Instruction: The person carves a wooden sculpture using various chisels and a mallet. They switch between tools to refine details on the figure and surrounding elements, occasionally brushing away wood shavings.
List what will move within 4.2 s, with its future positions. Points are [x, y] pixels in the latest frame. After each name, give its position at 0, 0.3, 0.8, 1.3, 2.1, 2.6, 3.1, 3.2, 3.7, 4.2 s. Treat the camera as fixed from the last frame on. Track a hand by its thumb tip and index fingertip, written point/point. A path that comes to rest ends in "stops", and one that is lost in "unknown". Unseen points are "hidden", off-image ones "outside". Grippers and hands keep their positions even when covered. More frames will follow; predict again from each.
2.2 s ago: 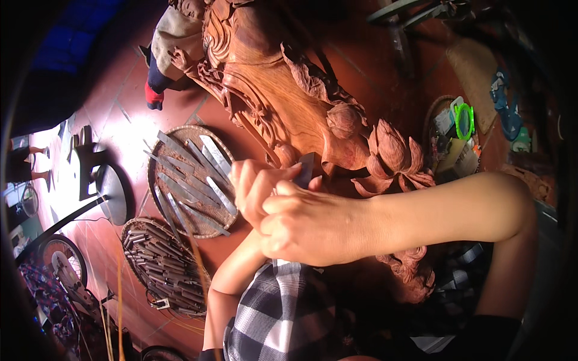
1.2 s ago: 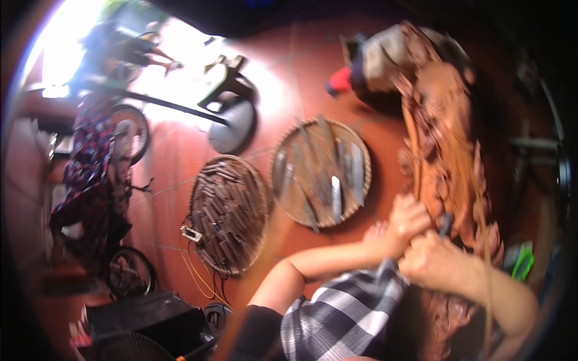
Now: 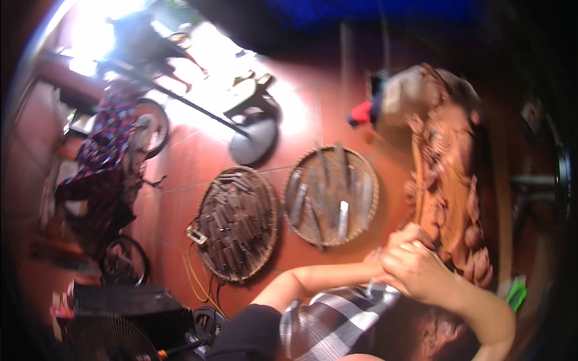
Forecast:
flat metal scraper blade: [440, 241] [439, 239] [450, 231] [449, 244] [453, 229] [449, 245] [441, 255] [440, 252] [359, 226] [299, 229]
left hand: [415, 260]/[425, 245] [415, 249]/[414, 238] [430, 249]/[426, 228] [431, 254]/[423, 242] [424, 254]/[422, 236] [431, 251]/[425, 239] [422, 275]/[418, 256] [421, 281]/[419, 262] [358, 228]/[351, 230] [302, 234]/[296, 236]
right hand: [377, 285]/[388, 267] [368, 284]/[376, 270] [384, 270]/[389, 271] [388, 280]/[393, 278] [389, 272]/[396, 270] [385, 278]/[393, 276] [378, 292]/[382, 292] [368, 304]/[375, 304] [402, 338]/[404, 315] [435, 345]/[434, 332]

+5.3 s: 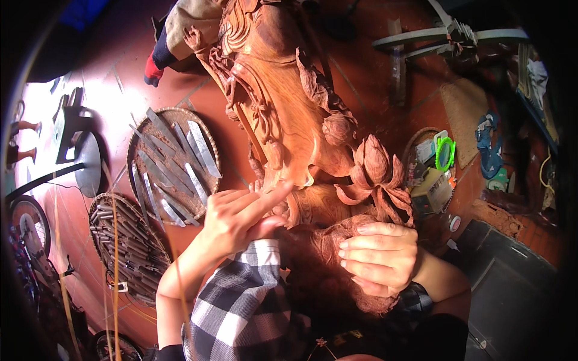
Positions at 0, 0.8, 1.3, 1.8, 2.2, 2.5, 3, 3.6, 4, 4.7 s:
small piece of sandpaper: hidden hidden hidden [458, 178] [412, 182] [369, 186] [260, 193] [298, 171] [307, 184] [275, 172]
left hand: [282, 223]/[281, 179] [207, 200]/[209, 198] [222, 193]/[222, 191] [222, 216]/[222, 183] [283, 283]/[269, 267] unknown
right hand: [354, 276]/[350, 262] [409, 281]/[412, 277] [420, 175]/[422, 177] [466, 195]/[466, 192] [395, 241]/[399, 223] [385, 207]/[382, 200] [379, 210]/[374, 207] stops

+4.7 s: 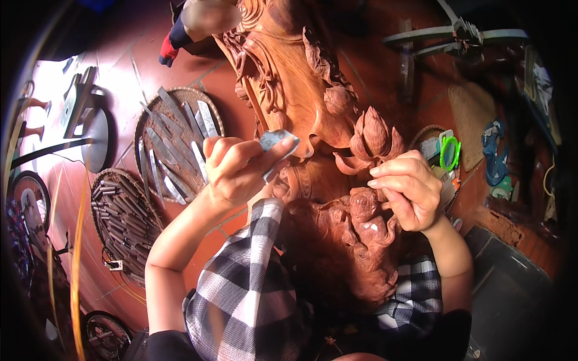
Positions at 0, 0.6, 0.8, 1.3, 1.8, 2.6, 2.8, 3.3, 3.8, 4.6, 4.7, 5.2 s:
small piece of sandpaper: [277, 144] [331, 145] [315, 142] [261, 175] [252, 154] [274, 175] [290, 168] [290, 156] hidden hidden hidden hidden
left hand: [283, 159]/[294, 137] [309, 162]/[346, 146] [293, 159]/[333, 145] [260, 187]/[281, 179] [248, 173]/[256, 150] [270, 173]/[258, 152] [284, 158]/[268, 151] [292, 152]/[275, 142] [295, 156]/[278, 147] [290, 154]/[275, 148] [295, 158]/[283, 150] [301, 164]/[286, 152]

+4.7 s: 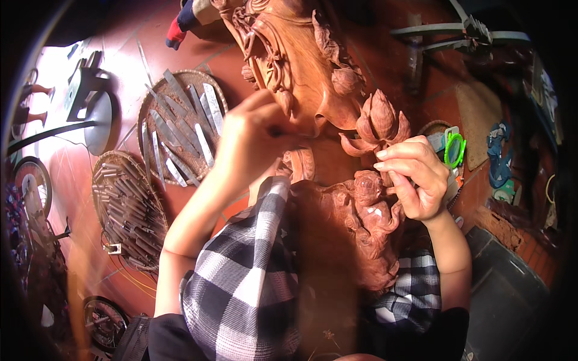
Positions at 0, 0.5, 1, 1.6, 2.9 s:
left hand: [301, 140]/[290, 130] [307, 146]/[293, 133] [206, 201]/[180, 165] [260, 142]/[261, 123] [325, 136]/[316, 123]
right hand: [392, 170]/[384, 164] [393, 168]/[385, 163] [403, 169]/[397, 164] [396, 168]/[388, 164] [395, 173]/[387, 167]

